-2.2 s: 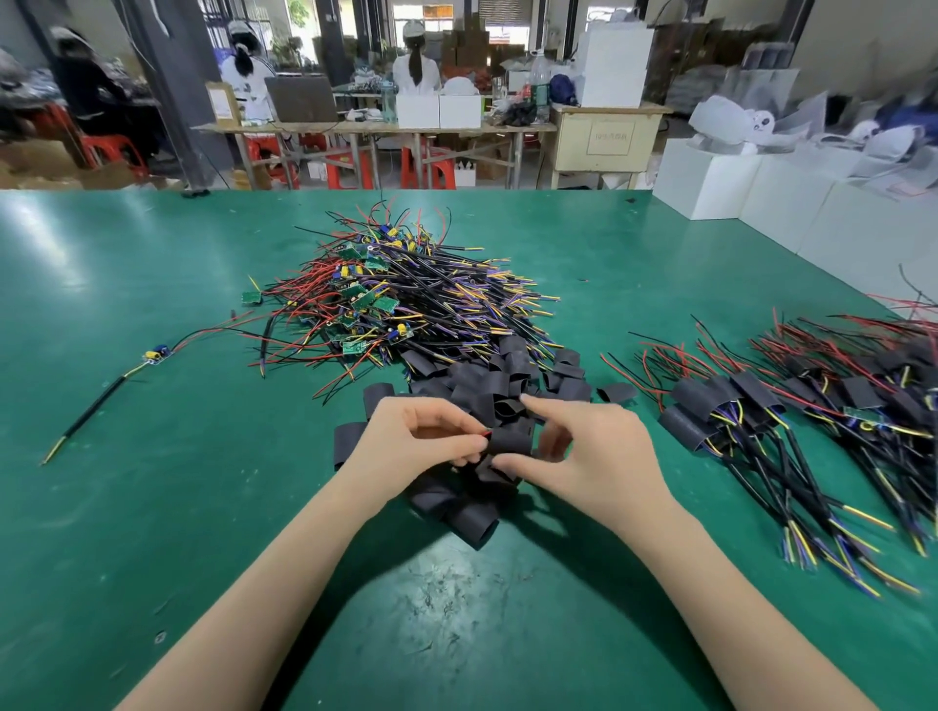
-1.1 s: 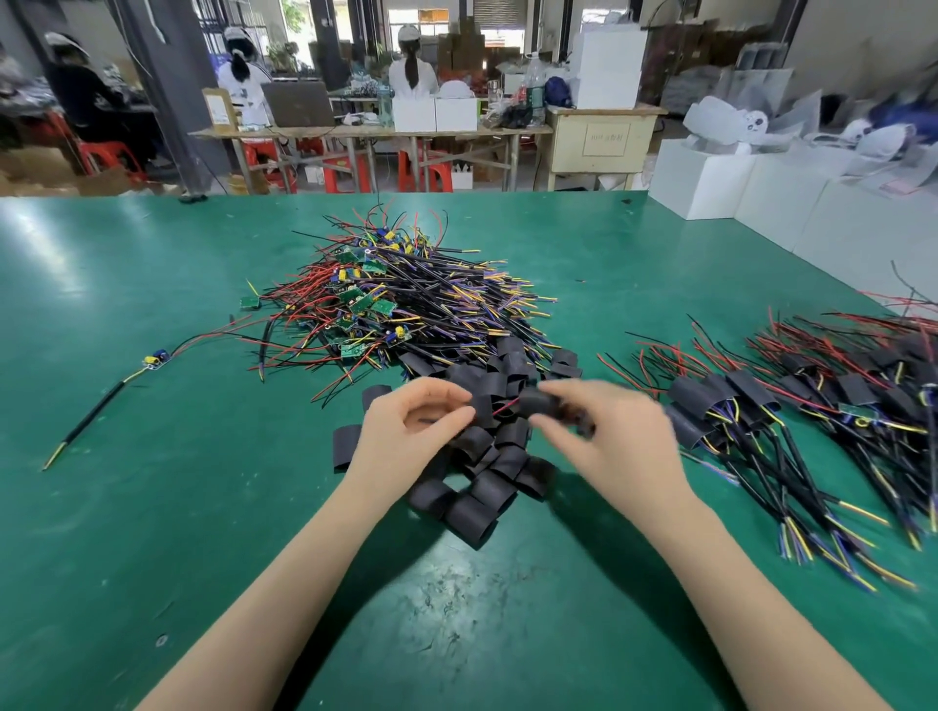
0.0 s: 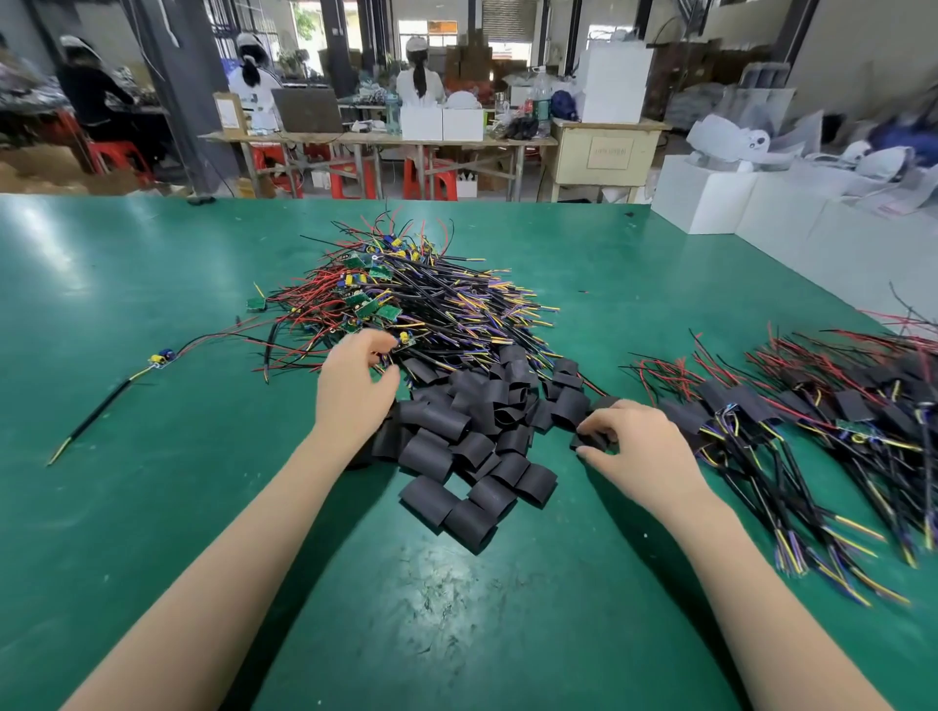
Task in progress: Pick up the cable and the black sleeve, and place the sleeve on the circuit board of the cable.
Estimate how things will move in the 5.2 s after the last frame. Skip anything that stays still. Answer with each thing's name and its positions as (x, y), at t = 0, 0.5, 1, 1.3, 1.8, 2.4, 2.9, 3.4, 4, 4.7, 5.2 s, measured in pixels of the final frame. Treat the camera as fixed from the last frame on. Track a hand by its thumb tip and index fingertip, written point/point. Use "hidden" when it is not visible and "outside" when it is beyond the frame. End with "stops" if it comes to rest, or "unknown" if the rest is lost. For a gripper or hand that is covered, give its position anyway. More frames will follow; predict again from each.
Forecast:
black sleeve: (589, 440) (574, 455) (568, 469) (574, 452) (567, 468) (560, 421) (544, 437) (535, 439) (511, 457) (509, 461) (504, 464)
cable with circuit board: (384, 340) (397, 324) (378, 385) (333, 306) (379, 384) (385, 410) (407, 431) (465, 455) (472, 450) stops
left hand: (386, 369)/(393, 343) (403, 338)/(400, 327) (366, 380)/(382, 369) (341, 303)/(341, 298) (399, 384)/(415, 389) (397, 408)/(417, 411) (429, 428)/(449, 439) (469, 484)/(472, 427) (472, 466)/(480, 441) stops
right hand: (578, 444)/(577, 427) (539, 456)/(564, 444) (571, 481)/(555, 461) (566, 457)/(555, 448) (562, 483)/(560, 454) (559, 441)/(556, 416) (541, 455)/(541, 427) (532, 452)/(533, 429) (507, 473)/(505, 444) (507, 479)/(503, 452) (503, 479)/(500, 453)

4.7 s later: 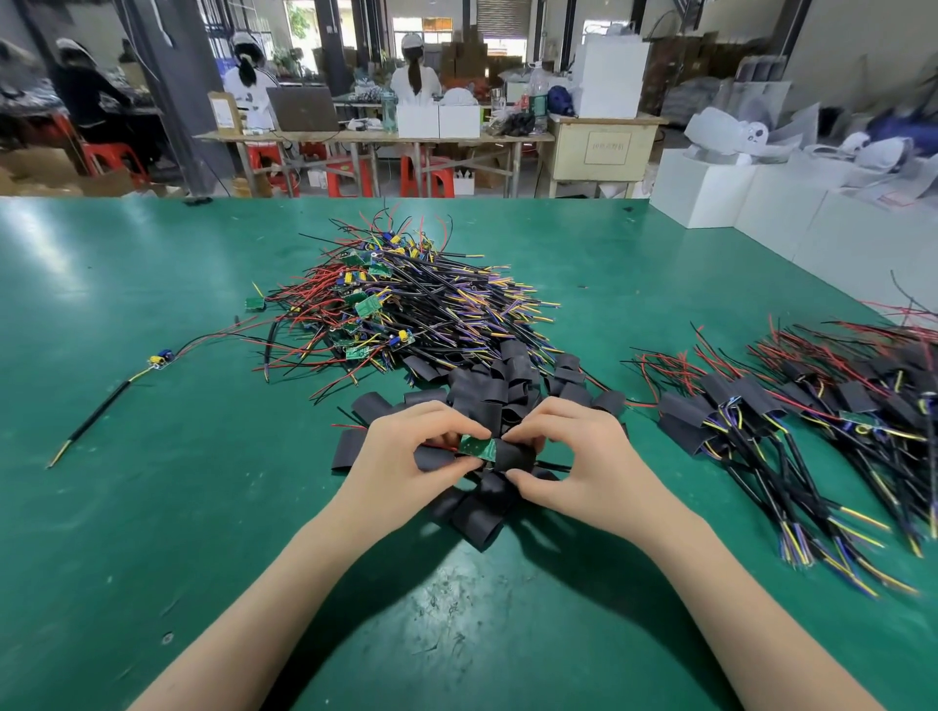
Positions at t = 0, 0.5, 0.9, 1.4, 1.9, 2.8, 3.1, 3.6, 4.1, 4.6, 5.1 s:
black sleeve: (513, 456) (508, 459) (512, 449) (505, 452) (494, 441) (506, 452) (503, 448) (500, 447) (620, 366) (715, 385) (708, 391)
cable with circuit board: (478, 447) (476, 452) (482, 442) (483, 445) (473, 433) (484, 445) (482, 438) (490, 445) (621, 369) (715, 388) (721, 404)
left hand: (477, 461)/(487, 436) (481, 464)/(485, 439) (471, 454)/(476, 425) (476, 463)/(471, 437) (462, 447)/(460, 435) (478, 467)/(476, 453) (474, 454)/(472, 444) (475, 457)/(477, 444) (428, 411)/(434, 395) (421, 412)/(429, 401) (406, 400)/(418, 383)
right hand: (511, 475)/(506, 447) (507, 474)/(504, 448) (510, 467)/(507, 437) (503, 467)/(498, 438) (498, 462)/(499, 422) (491, 472)/(490, 431) (494, 465)/(489, 429) (490, 463)/(492, 417) (606, 377)/(622, 353) (693, 367)/(716, 340) (556, 431)/(550, 394)

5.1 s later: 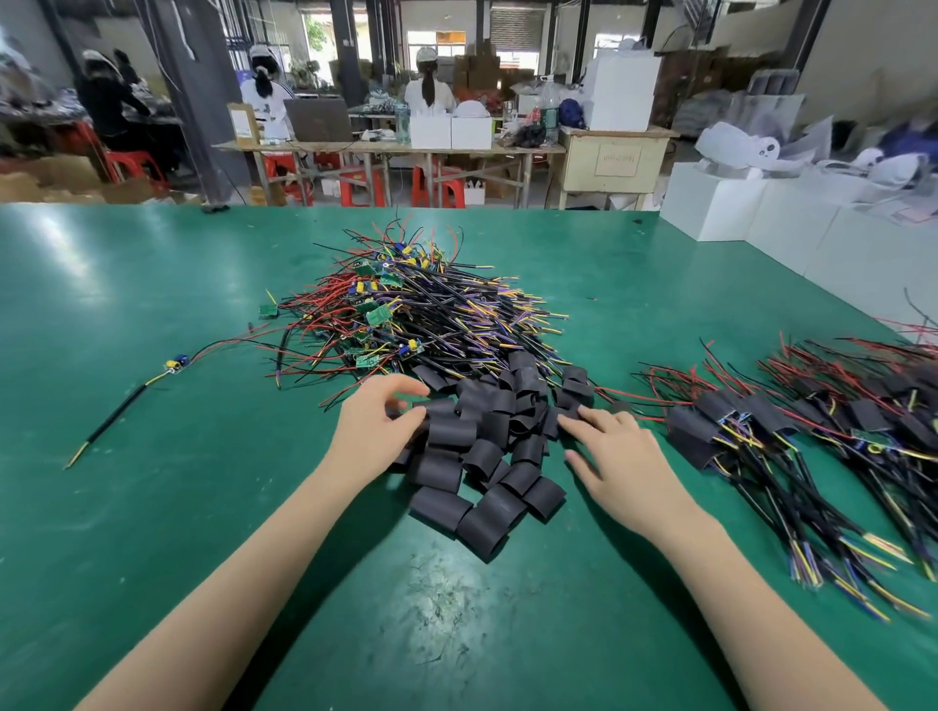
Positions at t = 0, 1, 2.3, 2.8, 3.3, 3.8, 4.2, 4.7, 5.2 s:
black sleeve: (572, 427) (583, 454) (553, 435) (552, 436) (562, 426) (545, 433) (530, 443) (529, 453) (535, 439)
cable with circuit board: hidden (386, 334) (372, 393) (387, 410) (417, 429) (464, 446) (486, 437) (481, 450) (489, 439)
left hand: (414, 409)/(426, 393) (388, 331)/(393, 333) (405, 387)/(409, 399) (427, 405)/(422, 417) (455, 431)/(453, 437) (467, 462)/(479, 412) (475, 454)/(487, 427) (470, 458)/(487, 438) (483, 457)/(494, 451)
right hand: (563, 443)/(557, 406) (576, 465)/(573, 446) (540, 450)/(536, 414) (538, 454)/(540, 417) (551, 445)/(557, 409) (531, 443)/(533, 411) (523, 459)/(521, 423) (517, 471)/(512, 436) (527, 451)/(525, 415)

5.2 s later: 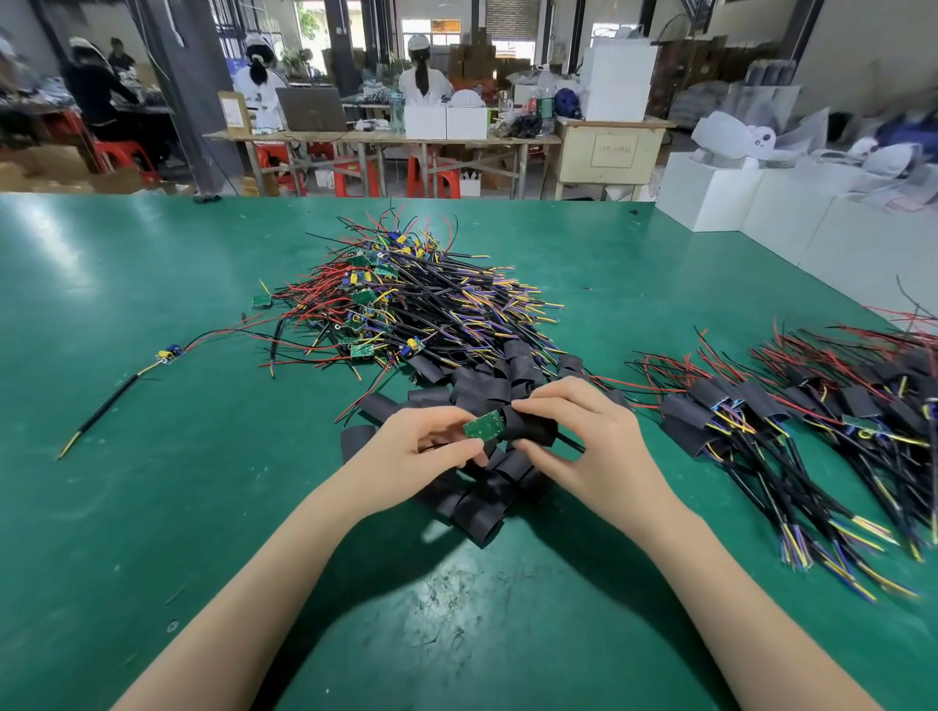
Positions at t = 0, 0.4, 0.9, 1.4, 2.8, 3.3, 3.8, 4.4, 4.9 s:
black sleeve: (529, 425) (524, 433) (515, 440) (509, 435) (500, 447) (688, 353) (725, 387) stops
cable with circuit board: (484, 427) (487, 432) (479, 430) (472, 428) (489, 446) (687, 356) (743, 402) stops
left hand: (477, 445)/(488, 438) (476, 435)/(483, 434) (479, 438)/(488, 422) (475, 439)/(483, 424) (465, 451)/(472, 423) (433, 404)/(443, 388) (430, 402)/(442, 389) (395, 351)/(407, 332) (416, 351)/(414, 344)
right hand: (521, 438)/(520, 403) (518, 446)/(516, 412) (508, 448)/(507, 423) (505, 446)/(506, 414) (496, 463)/(497, 430) (680, 361)/(702, 345) (671, 357)/(696, 329) (507, 490)/(490, 456) (477, 496)/(491, 459)

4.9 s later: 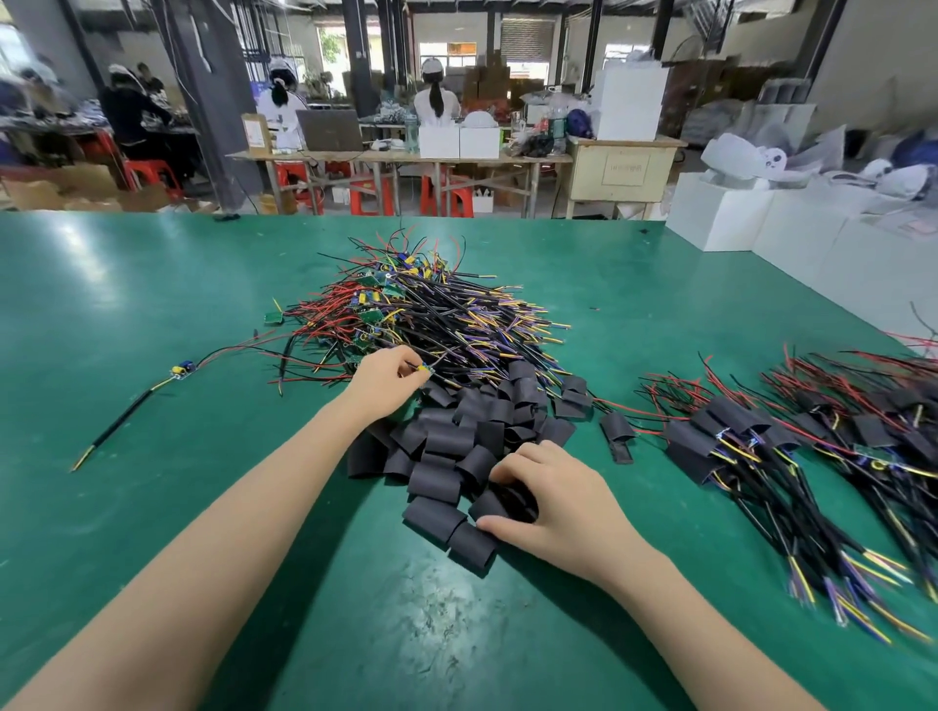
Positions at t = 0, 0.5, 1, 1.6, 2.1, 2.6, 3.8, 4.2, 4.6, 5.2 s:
black sleeve: (472, 547) (477, 531) (493, 499) (560, 431) (566, 425) (559, 446) (526, 459) (519, 462) (519, 461) (513, 473)
cable with circuit board: (416, 368) (396, 353) (341, 396) (363, 415) (369, 431) (361, 435) (451, 445) (478, 463) stops
left hand: (421, 371)/(419, 363) (398, 359)/(405, 371) (366, 398)/(365, 406) (394, 426)/(390, 428) (397, 446)/(392, 448) (390, 450)/(384, 456) (465, 457)/(462, 424) (488, 479)/(496, 457) (484, 469)/(489, 455) (480, 483)/(490, 452)
right hand: (476, 521)/(492, 483) (458, 552)/(459, 505) (490, 518)/(486, 488) (567, 447)/(560, 424) (568, 441)/(566, 412) (567, 468)/(553, 437) (523, 471)/(525, 447) (517, 479)/(513, 452) (518, 476)/(513, 445) (512, 495)/(503, 458)

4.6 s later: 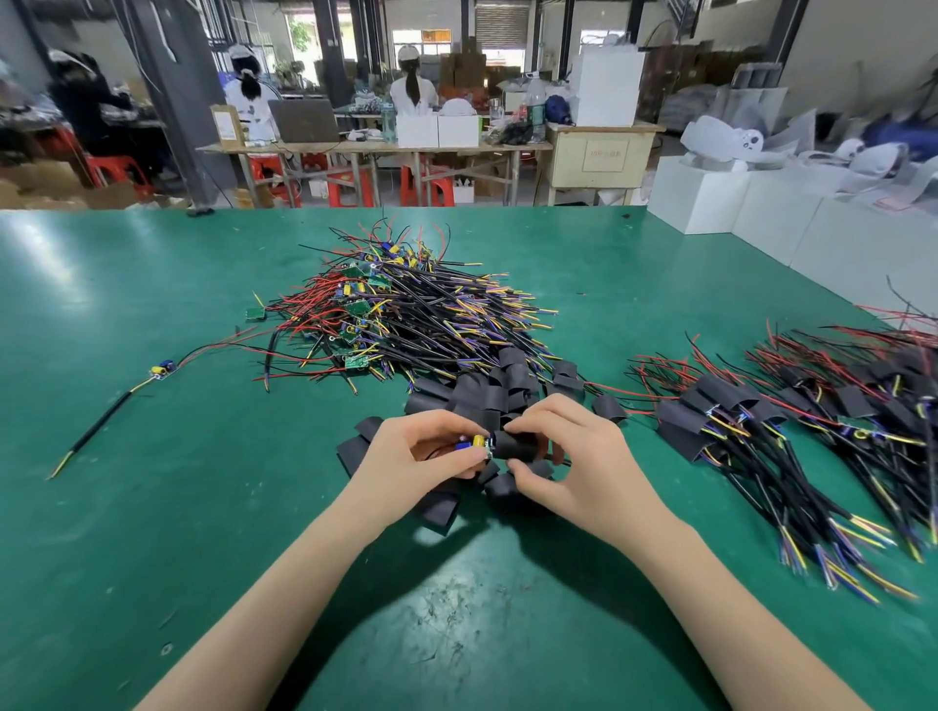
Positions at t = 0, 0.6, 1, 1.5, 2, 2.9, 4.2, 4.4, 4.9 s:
black sleeve: (514, 446) (509, 457) (513, 448) (508, 453) (510, 461) (507, 469) (510, 458) stops
cable with circuit board: (472, 444) (471, 451) (470, 457) (470, 464) (473, 454) (478, 465) (483, 452) stops
left hand: (480, 455)/(484, 441) (476, 470)/(485, 438) (475, 439)/(486, 437) (475, 450)/(482, 447) (476, 470)/(476, 445) (482, 480)/(477, 457) (473, 462)/(478, 448) stops
right hand: (513, 460)/(508, 430) (508, 480)/(498, 444) (517, 469)/(503, 433) (510, 475)/(500, 438) (512, 483)/(497, 445) (500, 490)/(494, 453) (509, 475)/(499, 443) (494, 484)/(505, 444) (510, 469)/(536, 475)

